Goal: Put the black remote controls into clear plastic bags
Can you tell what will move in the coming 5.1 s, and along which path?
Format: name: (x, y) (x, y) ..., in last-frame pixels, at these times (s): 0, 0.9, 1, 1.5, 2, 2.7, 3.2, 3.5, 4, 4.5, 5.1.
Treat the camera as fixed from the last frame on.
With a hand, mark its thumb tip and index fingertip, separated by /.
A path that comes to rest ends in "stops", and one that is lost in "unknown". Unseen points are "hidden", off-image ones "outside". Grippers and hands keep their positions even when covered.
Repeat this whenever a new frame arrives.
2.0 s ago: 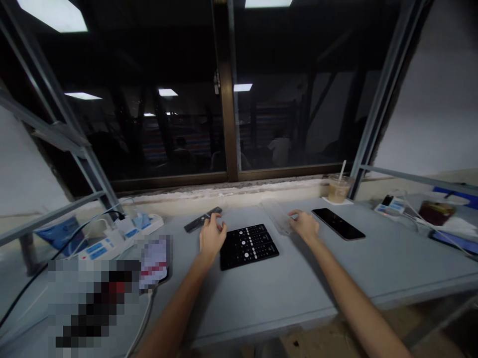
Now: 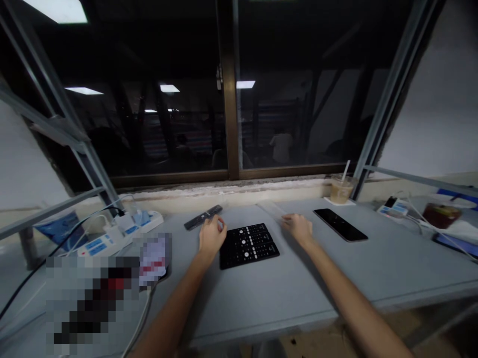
black remote control: (203, 217) (203, 217) (203, 217) (203, 217) (203, 219) (208, 217) (225, 222) (224, 222) (221, 218) (240, 223) (245, 228)
clear plastic bag: (205, 216) (205, 216) (205, 216) (205, 216) (205, 218) (210, 216) (227, 221) (226, 221) (224, 216) (246, 218) (250, 227)
left hand: (223, 225)/(224, 224) (224, 227)/(224, 226) (223, 226)/(223, 226) (213, 225)/(212, 221) (211, 224)/(210, 220) (208, 225)/(205, 217) (219, 228)/(221, 225) (219, 228)/(216, 218) (219, 226)/(215, 219) (235, 231)/(231, 222) (238, 236)/(235, 224)
right hand: (286, 221)/(283, 217) (282, 220)/(286, 212) (284, 218)/(286, 211) (280, 220)/(283, 216) (280, 219)/(281, 217) (278, 214)/(278, 208) (277, 215)/(272, 211) (274, 220)/(268, 219) (275, 222)/(269, 221) (272, 214)/(271, 213) (274, 219)/(272, 225)

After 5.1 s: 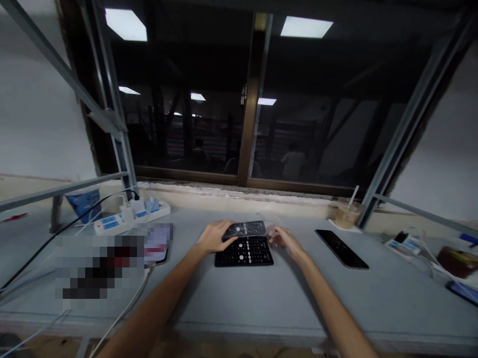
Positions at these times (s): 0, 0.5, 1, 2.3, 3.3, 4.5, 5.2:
clear plastic bag: (249, 230) (247, 232) (247, 230) (227, 201) (224, 205) (256, 225) (255, 231)
left hand: (237, 237)/(236, 226) (240, 239)/(237, 227) (236, 236)/(234, 225) (222, 218)/(228, 226) (221, 221)/(221, 232) (239, 233)/(244, 224) (237, 227)/(231, 230)
right hand: (273, 228)/(270, 234) (265, 230)/(265, 236) (264, 229)/(261, 232) (270, 221)/(267, 219) (258, 229)/(258, 222) (275, 217)/(272, 211) (268, 227)/(268, 220)

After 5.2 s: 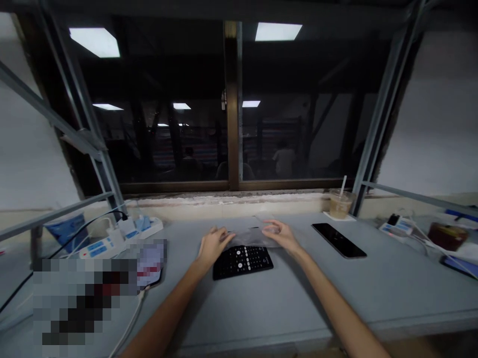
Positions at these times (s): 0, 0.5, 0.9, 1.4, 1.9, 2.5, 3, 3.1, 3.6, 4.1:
black remote control: (239, 236) (239, 232) (237, 232) (223, 230) (200, 227) (197, 224) stops
black remote control: (243, 270) (249, 264) (249, 263) (239, 252) (218, 240) (211, 238) (218, 232) (221, 225) (247, 234) (265, 216)
black remote control: (243, 259) (247, 251) (245, 252) (228, 246) (202, 238) (196, 235) stops
black remote control: (243, 250) (244, 241) (241, 241) (226, 237) (204, 231) (199, 229) stops
clear plastic bag: (249, 237) (278, 219) (271, 224) (268, 224) (266, 227) (225, 256) (222, 261) (218, 259) (218, 259) (222, 253)
left hand: (232, 234)/(227, 238) (255, 285)/(250, 240) (257, 280)/(248, 239) (251, 263)/(236, 233) (229, 246)/(212, 227) (214, 243)/(211, 234) (218, 239)/(217, 227) (222, 234)/(221, 222) (249, 247)/(250, 232) (240, 251)/(245, 251)
right hand: (264, 230)/(264, 222) (296, 220)/(291, 213) (281, 229)/(280, 220) (280, 233)/(278, 230) (284, 226)/(279, 221) (261, 249)/(253, 253) (248, 256)/(243, 255) (246, 248)/(241, 243) (257, 226)/(258, 235) (281, 219)/(279, 224)

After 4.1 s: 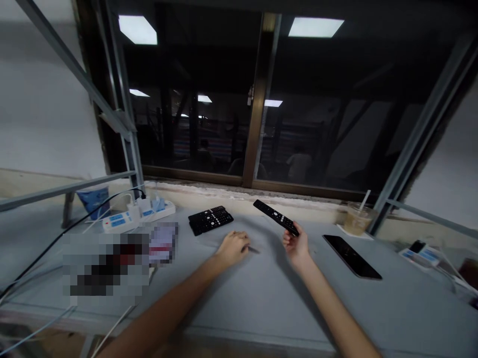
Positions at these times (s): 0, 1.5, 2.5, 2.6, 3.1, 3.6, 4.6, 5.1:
black remote control: (276, 217) (264, 216) (271, 212) (271, 216) (270, 229) (264, 234) (249, 244) (256, 239)
clear plastic bag: (230, 245) (224, 237) (219, 231) (219, 231) (219, 232) (225, 240) (226, 238) (230, 236)
left hand: (246, 246)/(250, 247) (240, 244)/(244, 242) (240, 231)/(240, 226) (242, 230)/(240, 225) (243, 234)/(244, 226) (250, 245)/(249, 238) (246, 245)/(249, 242) (247, 244)/(251, 232)
right hand: (292, 223)/(290, 227) (271, 229)/(268, 217) (284, 219)/(284, 214) (288, 220)/(284, 217) (291, 223)/(283, 223) (284, 222)/(272, 225) (259, 241)/(249, 238) (263, 233)/(259, 245)

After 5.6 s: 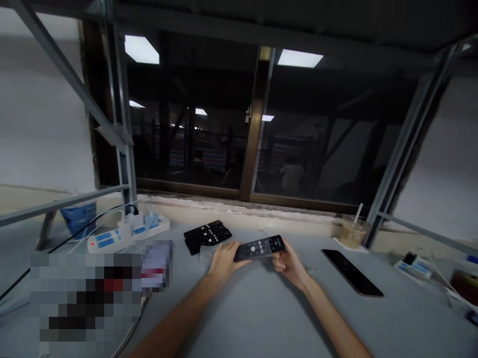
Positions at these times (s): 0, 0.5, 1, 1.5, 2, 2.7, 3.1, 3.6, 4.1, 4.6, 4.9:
black remote control: (258, 249) (242, 252) (229, 256) (219, 259) (219, 261) (227, 261) (230, 262) (227, 259) (229, 249) stops
clear plastic bag: (240, 254) (235, 255) (229, 256) (227, 259) (226, 259) (230, 261) (234, 262) (229, 259) (231, 249) stops
clear plastic bag: (287, 252) (287, 252) (287, 252) (287, 252) (287, 252) (287, 252) (287, 252) (282, 251) (278, 235) (232, 274) (231, 297)
left hand: (250, 261)/(243, 251) (254, 265)/(249, 251) (259, 271)/(256, 254) (260, 277)/(256, 261) (255, 272)/(251, 253) (261, 274)/(256, 256) (259, 274)/(255, 260) (255, 270)/(251, 256) (217, 244)/(213, 235) (211, 247)/(206, 240) (209, 246)/(204, 241)
right hand: (280, 237)/(280, 255) (272, 243)/(259, 247) (269, 255)/(262, 247) (260, 261)/(256, 260) (271, 249)/(258, 251) (260, 255)/(259, 262) (267, 254)/(268, 248) (288, 252)/(287, 246) (287, 242)/(284, 242) (262, 278)/(257, 271) (257, 285)/(249, 276)

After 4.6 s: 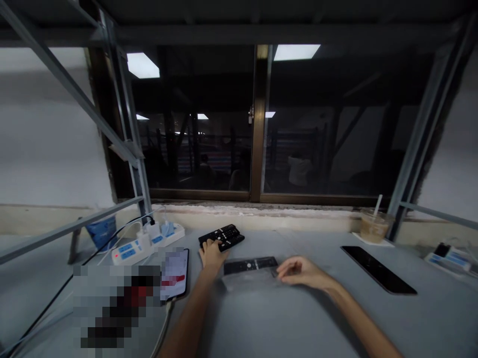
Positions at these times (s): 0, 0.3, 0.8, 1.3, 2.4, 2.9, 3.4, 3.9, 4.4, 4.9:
black remote control: (226, 244) (225, 245) (273, 256) (296, 235) (294, 239) (294, 241) (293, 242) (292, 243) (285, 239) (285, 238)
clear plastic bag: (252, 279) (254, 304) (258, 298) (258, 298) (265, 275) (273, 290) (256, 276) (237, 254) (244, 257) (229, 250)
left hand: (226, 251)/(221, 244) (225, 250)/(220, 245) (273, 265)/(268, 254) (262, 274)/(260, 257) (277, 287)/(281, 263) (298, 310)/(289, 275) (283, 293)/(284, 287) (241, 246)/(247, 240) (252, 263)/(253, 261) (242, 247)/(246, 246)
right hand: (283, 281)/(276, 274) (278, 289)/(269, 279) (286, 247)/(280, 250) (314, 240)/(310, 242) stops

